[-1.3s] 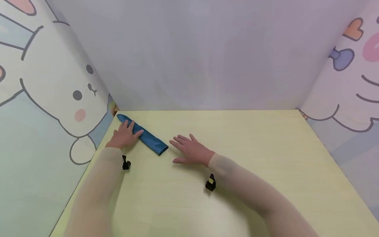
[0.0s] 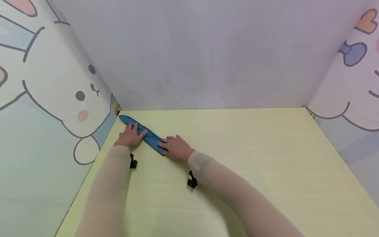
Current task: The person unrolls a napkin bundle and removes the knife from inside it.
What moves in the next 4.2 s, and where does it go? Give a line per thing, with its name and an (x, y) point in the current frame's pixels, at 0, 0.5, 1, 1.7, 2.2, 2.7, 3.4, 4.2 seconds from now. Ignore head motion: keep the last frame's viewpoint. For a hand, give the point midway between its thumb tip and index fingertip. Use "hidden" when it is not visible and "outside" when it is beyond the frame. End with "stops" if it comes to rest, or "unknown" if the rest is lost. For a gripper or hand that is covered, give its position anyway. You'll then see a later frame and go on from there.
rolled blue cloth napkin: (145, 135) (146, 136) (151, 138) (162, 143) (171, 145) (184, 146) (197, 146) (201, 149)
right hand: (158, 150) (160, 151) (166, 155) (180, 162) (190, 167) (203, 170) (214, 172) (211, 172)

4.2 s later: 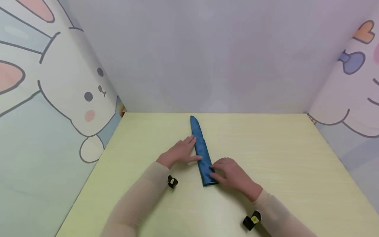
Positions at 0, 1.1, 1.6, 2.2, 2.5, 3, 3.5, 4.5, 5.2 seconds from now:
right hand: (211, 173) (204, 165) (205, 166) (207, 170) (208, 171) (208, 172) (208, 171) (209, 172) (211, 173)

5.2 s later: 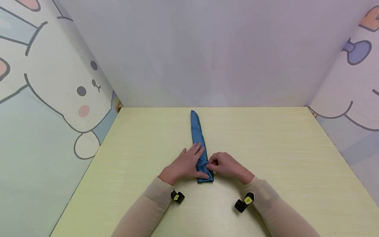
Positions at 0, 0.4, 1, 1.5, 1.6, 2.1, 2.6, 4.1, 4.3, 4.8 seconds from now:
right hand: (209, 170) (210, 170) (218, 174) (216, 174) (217, 174) (220, 178) (221, 180) (195, 175) (197, 173) (202, 169)

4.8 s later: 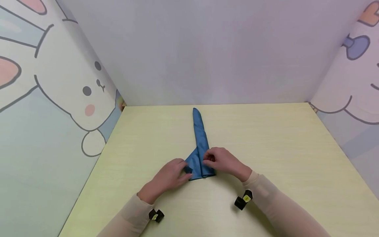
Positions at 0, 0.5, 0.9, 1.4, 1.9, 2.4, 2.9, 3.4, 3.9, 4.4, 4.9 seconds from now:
rolled blue cloth napkin: (201, 148) (200, 149) (199, 150) (198, 149) (196, 149) (192, 147) stops
left hand: (189, 174) (179, 177) (178, 178) (175, 176) (169, 172) (164, 169) (160, 169) (171, 159) (179, 160) stops
right hand: (205, 165) (206, 163) (201, 158) (198, 161) (194, 159) unknown

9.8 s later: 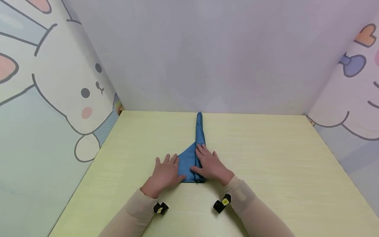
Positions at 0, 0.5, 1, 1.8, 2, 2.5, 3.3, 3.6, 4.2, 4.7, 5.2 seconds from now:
rolled blue cloth napkin: (195, 153) (195, 153) (192, 154) (183, 153) (181, 153) (178, 152) (176, 153) (178, 153) stops

